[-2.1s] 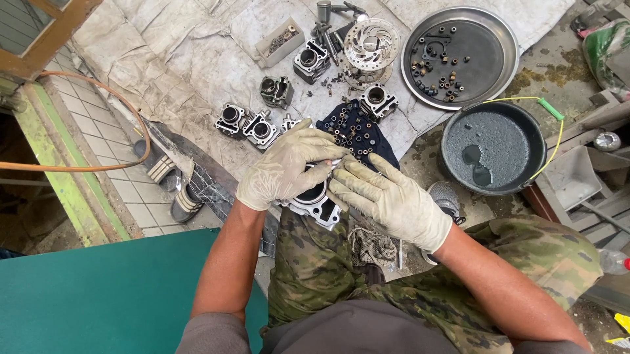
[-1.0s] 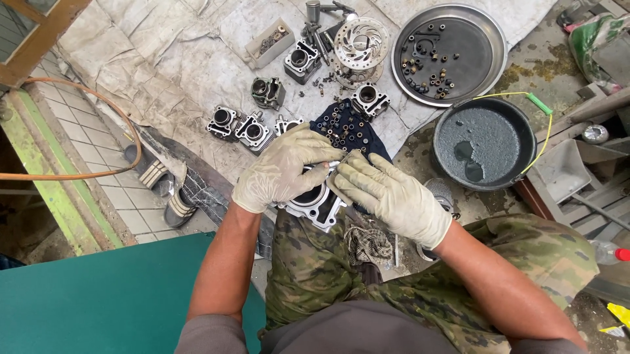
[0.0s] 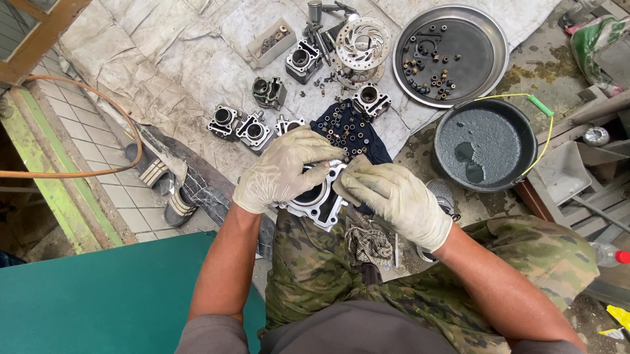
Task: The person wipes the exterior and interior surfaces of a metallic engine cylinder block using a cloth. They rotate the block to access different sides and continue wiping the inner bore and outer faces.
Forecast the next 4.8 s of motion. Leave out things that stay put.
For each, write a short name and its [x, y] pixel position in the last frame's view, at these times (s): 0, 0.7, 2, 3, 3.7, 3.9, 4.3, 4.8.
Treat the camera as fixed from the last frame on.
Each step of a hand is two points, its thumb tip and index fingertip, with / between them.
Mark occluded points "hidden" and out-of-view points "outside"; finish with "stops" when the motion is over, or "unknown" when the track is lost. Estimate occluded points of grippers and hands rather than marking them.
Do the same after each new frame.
small grey-green cloth: [348, 179] [379, 175] hidden [348, 175] hidden hidden hidden [352, 177]
right hand: [359, 196]/[346, 184] [375, 173]/[372, 169] [343, 220]/[319, 205] [367, 186]/[339, 171] [325, 271]/[303, 256] [373, 200]/[340, 193] [365, 218]/[331, 200] [372, 193]/[346, 174]

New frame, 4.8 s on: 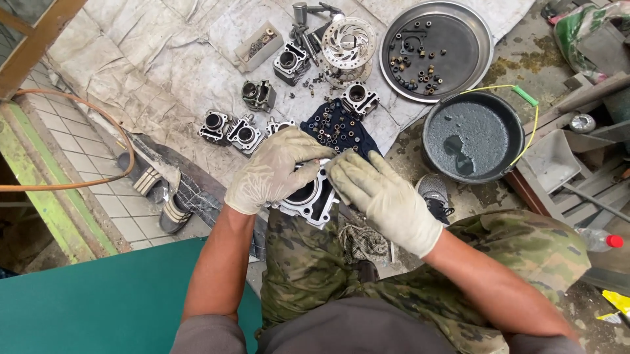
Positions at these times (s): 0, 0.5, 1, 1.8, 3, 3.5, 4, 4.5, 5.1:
silver engine cylinder block: [303, 191] [306, 189] [305, 181] [303, 183] [303, 185] [286, 170] [282, 176] [291, 178] [296, 176]
small grey-green cloth: [339, 175] [341, 168] [334, 201] [331, 151] [332, 155] [335, 189] [316, 160] [306, 206] [318, 192]
left hand: [319, 165]/[332, 156] [320, 163]/[331, 155] [311, 156]/[321, 145] [306, 152]/[315, 142] [308, 155]/[317, 148] [271, 141]/[274, 135] [284, 139]/[258, 128] [304, 152]/[304, 130] [303, 147]/[306, 126]
right hand: [359, 190]/[333, 172] [349, 191]/[335, 167] [363, 222]/[326, 208] [355, 176]/[320, 151] [346, 173]/[321, 155] [364, 219]/[335, 198] [330, 203]/[312, 173] [315, 231]/[296, 216] [320, 220]/[301, 201]

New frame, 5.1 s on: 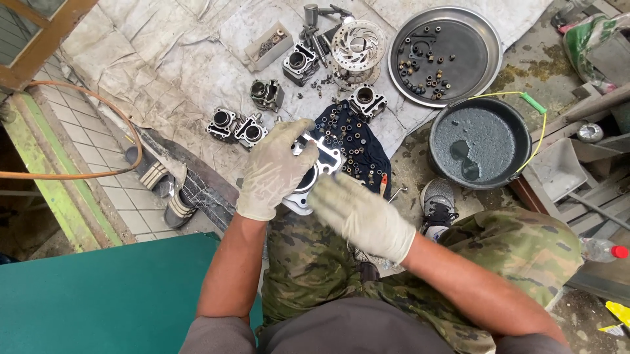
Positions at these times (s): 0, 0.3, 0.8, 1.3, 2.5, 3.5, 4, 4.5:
small grey-green cloth: [324, 191] [327, 179] [343, 156] [310, 208] [326, 187] [343, 159] [319, 199] [335, 183]
left hand: [312, 145]/[315, 125] [316, 148]/[318, 128] [317, 148]/[320, 127] [317, 145]/[318, 124] [290, 130]/[284, 120] [314, 156]/[296, 116] [318, 149]/[291, 115] [316, 145]/[286, 115]
right hand: [325, 218]/[307, 199] [342, 196]/[315, 185] [359, 168]/[338, 155] [321, 225]/[300, 216] [328, 225]/[309, 214] [364, 191]/[338, 162] [325, 224]/[305, 205] [331, 201]/[323, 187]

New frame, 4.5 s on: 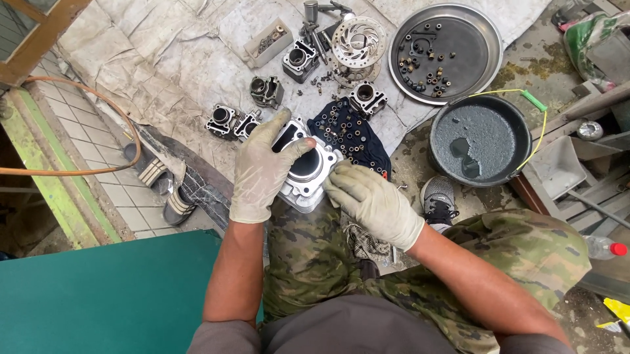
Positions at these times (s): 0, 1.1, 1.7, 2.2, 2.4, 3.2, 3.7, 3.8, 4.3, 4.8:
silver engine cylinder block: [302, 165] [303, 164] [304, 164] [305, 164] [306, 165] [309, 163] [310, 162] stops
small grey-green cloth: [336, 179] [341, 170] [338, 180] [328, 192] [335, 183] [330, 194] [328, 201] [319, 203] [326, 201] [335, 200]
right hand: [332, 198]/[324, 183] [337, 191]/[324, 181] [330, 201]/[326, 187] [332, 198]/[319, 196] [339, 191]/[325, 187] [330, 212]/[323, 201] [325, 215]/[321, 204] [322, 216]/[316, 206] [330, 210]/[325, 201] [335, 212]/[332, 203]

